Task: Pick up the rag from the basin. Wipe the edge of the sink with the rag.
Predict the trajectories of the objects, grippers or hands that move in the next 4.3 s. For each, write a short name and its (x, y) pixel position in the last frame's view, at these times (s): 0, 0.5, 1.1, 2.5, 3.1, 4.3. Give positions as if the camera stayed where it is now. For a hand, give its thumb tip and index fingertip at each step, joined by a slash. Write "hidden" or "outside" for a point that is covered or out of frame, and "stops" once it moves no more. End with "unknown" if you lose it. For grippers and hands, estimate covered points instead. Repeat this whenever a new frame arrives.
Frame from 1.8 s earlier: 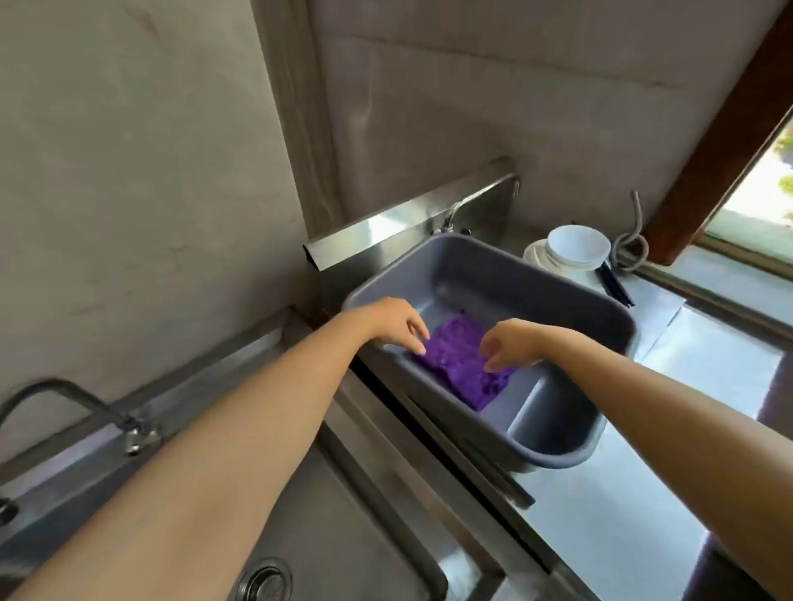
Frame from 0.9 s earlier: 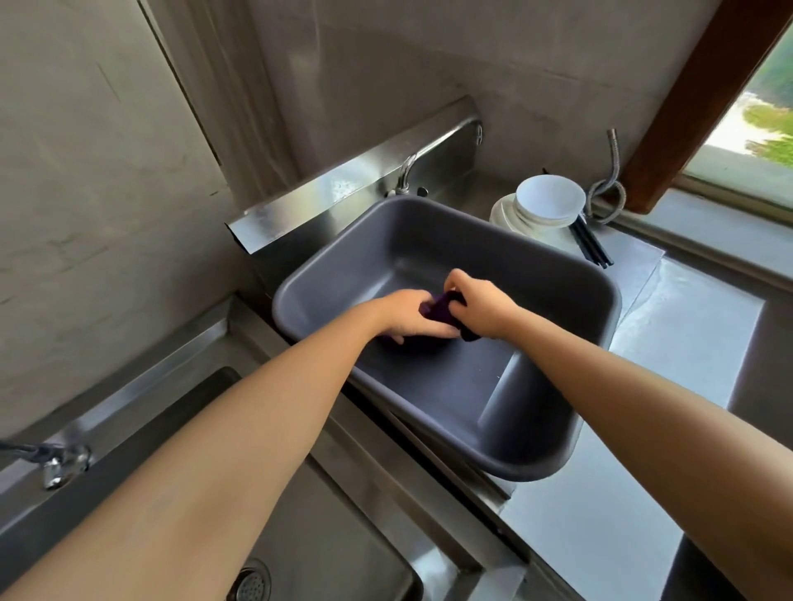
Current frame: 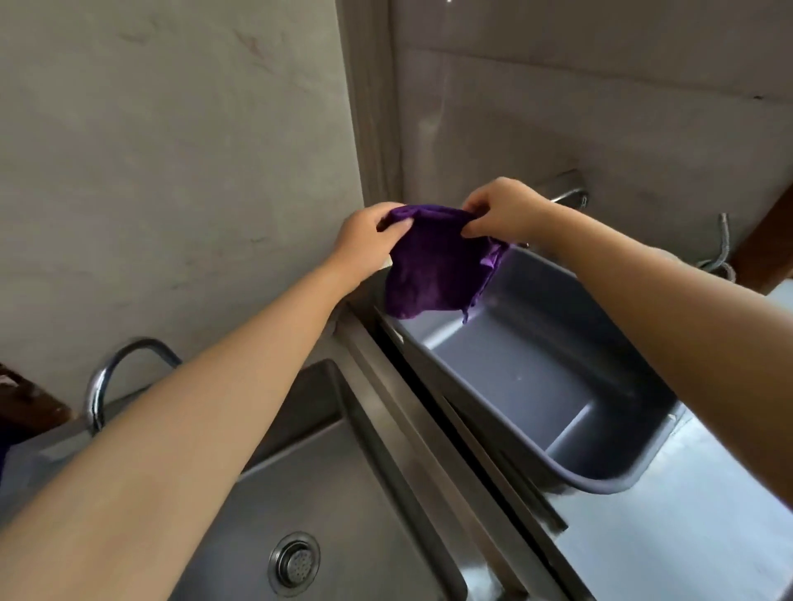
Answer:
purple rag: (437, 261) (274, 364) (129, 593) outside outside (54, 477)
left hand: (406, 221)/(414, 212) (230, 349)/(240, 338) outside/(86, 593) outside outside (43, 564)/(9, 546)
right hand: (464, 230)/(456, 226) (288, 327)/(296, 335) (134, 562)/(140, 568) outside outside (56, 497)/(50, 474)

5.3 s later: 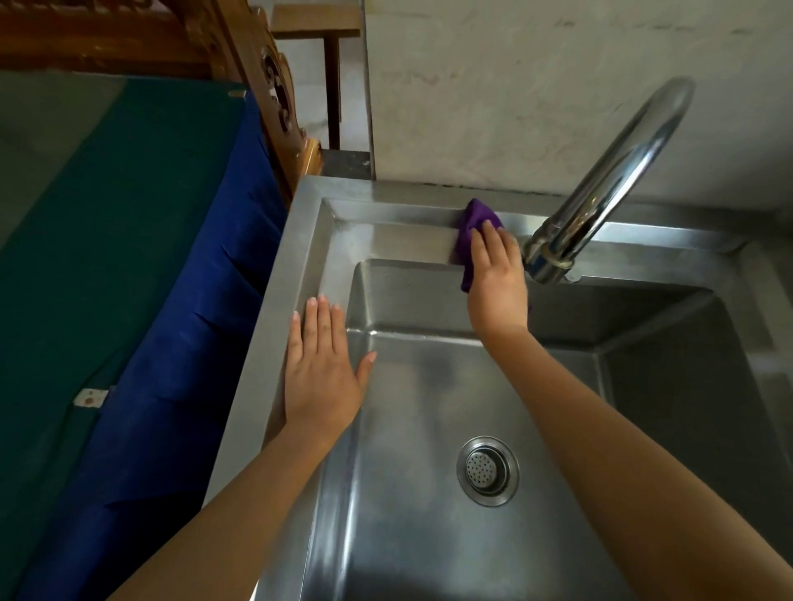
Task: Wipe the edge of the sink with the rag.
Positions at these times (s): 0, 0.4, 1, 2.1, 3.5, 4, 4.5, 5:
purple rag: (440, 246) (480, 249) (430, 245) (321, 311) (379, 519) outside outside outside
left hand: (371, 348)/(329, 304) (375, 348)/(330, 301) (375, 348)/(330, 302) (318, 427)/(294, 362) (376, 488)/(378, 470) outside outside outside

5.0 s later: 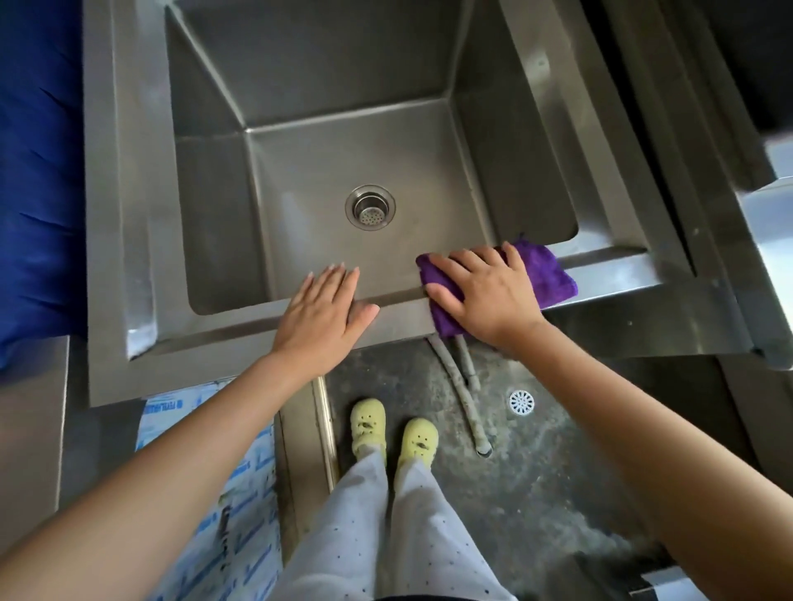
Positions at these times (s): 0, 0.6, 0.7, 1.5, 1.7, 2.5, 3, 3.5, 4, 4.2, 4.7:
purple rag: (502, 280) (428, 298) (389, 304) (317, 314) (255, 318) (168, 311) (370, 266) (518, 232) (571, 162) (572, 154) (558, 167)
left hand: (373, 303)/(355, 264) (345, 309)/(325, 266) (286, 312)/(271, 273) (177, 371)/(104, 315) (174, 368)/(104, 317) (167, 378)/(92, 312) (311, 301)/(310, 247) (477, 273)/(477, 246) (577, 119)/(571, 115) (593, 104)/(594, 98) (527, 210)/(533, 189)
right hand: (429, 286)/(436, 262) (362, 308)/(369, 284) (322, 318)/(333, 297) (252, 337)/(261, 311) (188, 351)/(190, 325) (176, 338)/(160, 326) (368, 293)/(371, 298) (503, 232)/(499, 245) (571, 163)/(582, 158) (601, 168)/(604, 172) (574, 190)/(579, 155)

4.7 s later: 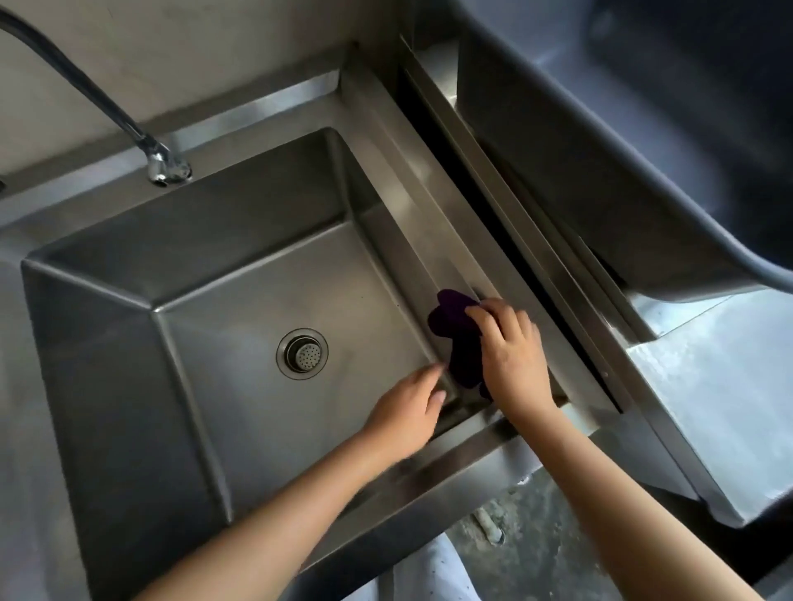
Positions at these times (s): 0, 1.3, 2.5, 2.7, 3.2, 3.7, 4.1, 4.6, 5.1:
purple rag: (460, 332) (408, 242) (396, 219) (406, 235) (379, 211) (298, 189) (267, 139) (214, 123) (298, 99)
left hand: (442, 387)/(444, 353) (392, 259)/(382, 224) (384, 201)/(379, 169) (383, 199)/(379, 170) (370, 185)/(367, 186) (270, 157)/(265, 145) (167, 210)/(164, 193) (164, 227)/(133, 187) (165, 231)/(133, 188)
right hand: (482, 352)/(475, 317) (416, 253)/(415, 213) (400, 249)/(405, 189) (415, 259)/(418, 209) (383, 208)/(373, 181) (298, 173)/(299, 168) (262, 125)/(266, 110) (213, 167)/(197, 149) (300, 128)/(292, 107)

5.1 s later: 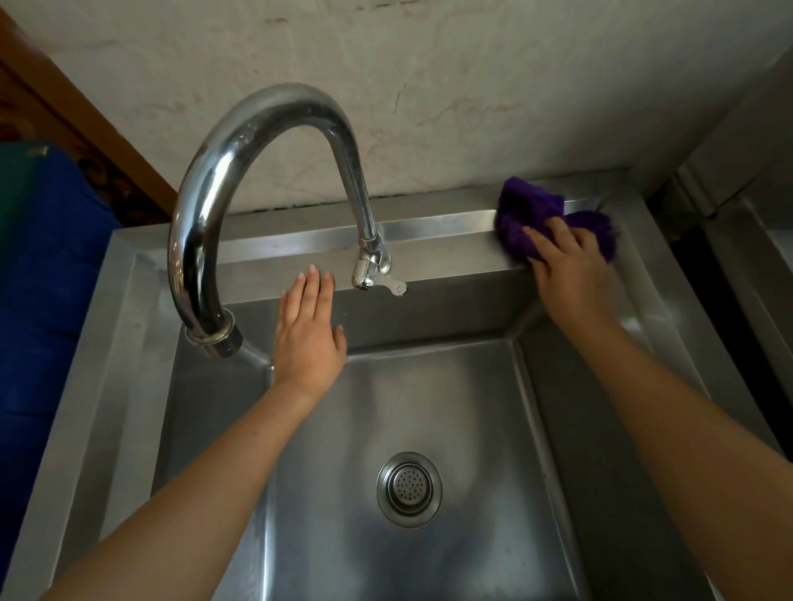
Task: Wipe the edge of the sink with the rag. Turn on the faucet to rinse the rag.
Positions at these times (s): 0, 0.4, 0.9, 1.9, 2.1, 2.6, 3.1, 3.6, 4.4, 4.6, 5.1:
purple rag: (548, 224) (517, 240) (399, 331) (339, 395) (334, 392) (333, 395) (337, 396) (333, 392) (329, 411) (346, 410) (335, 391)
small chrome faucet handle: (392, 285) (392, 285) (392, 285) (376, 279) (373, 280) (372, 280) (374, 284) (387, 283) stops
left hand: (336, 327)/(324, 272) (338, 329)/(325, 272) (356, 341)/(346, 302) (320, 380)/(315, 371) (318, 381)/(311, 368) (318, 386)/(312, 372) (324, 389)/(318, 371) (313, 375)/(327, 353) (311, 350)/(334, 364) (310, 358)/(332, 373) (300, 344)/(335, 364)
right hand: (536, 257)/(533, 229) (487, 264)/(494, 240) (402, 342)/(393, 325) (357, 269)/(374, 288) (357, 271)/(376, 290) (360, 269)/(377, 281) (364, 255)/(381, 287) (339, 376)/(342, 353) (299, 358)/(323, 366) (340, 343)/(346, 361) (321, 344)/(333, 357)

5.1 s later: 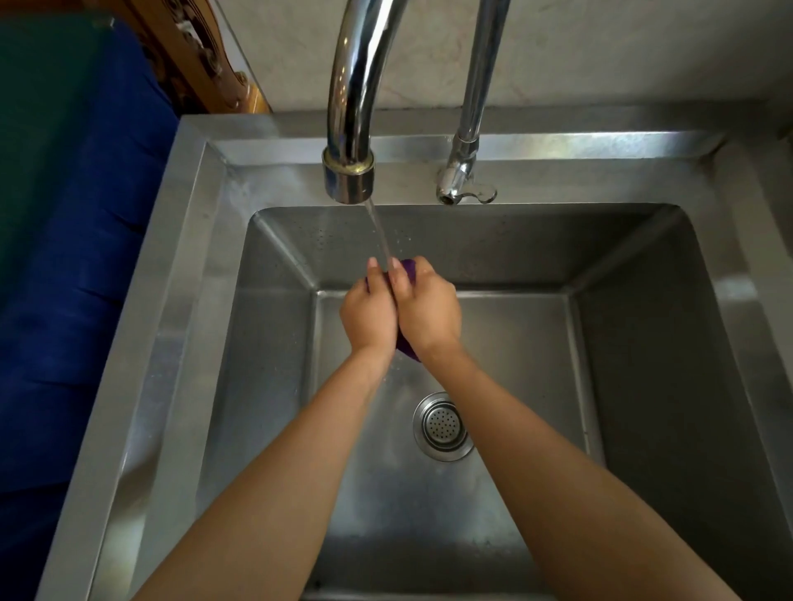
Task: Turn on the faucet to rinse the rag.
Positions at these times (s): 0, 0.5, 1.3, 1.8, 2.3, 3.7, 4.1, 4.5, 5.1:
purple rag: (400, 310) (395, 306) (413, 312) (401, 319) (400, 324) (393, 314) (407, 312) (403, 301) (400, 326)
left hand: (371, 255)/(401, 284) (366, 261)/(376, 272) (404, 306)/(396, 270) (389, 270)/(413, 282) (377, 254)/(404, 285) (384, 257)/(425, 265) (375, 241)/(414, 275) (369, 266)/(404, 296) (369, 241)/(404, 276)
right hand: (394, 257)/(400, 276) (400, 255)/(394, 282) (437, 279)/(418, 279) (406, 289)/(391, 270) (391, 272)/(394, 282) (395, 252)/(387, 249) (395, 260)/(384, 259) (413, 260)/(394, 281) (395, 247)/(398, 270)

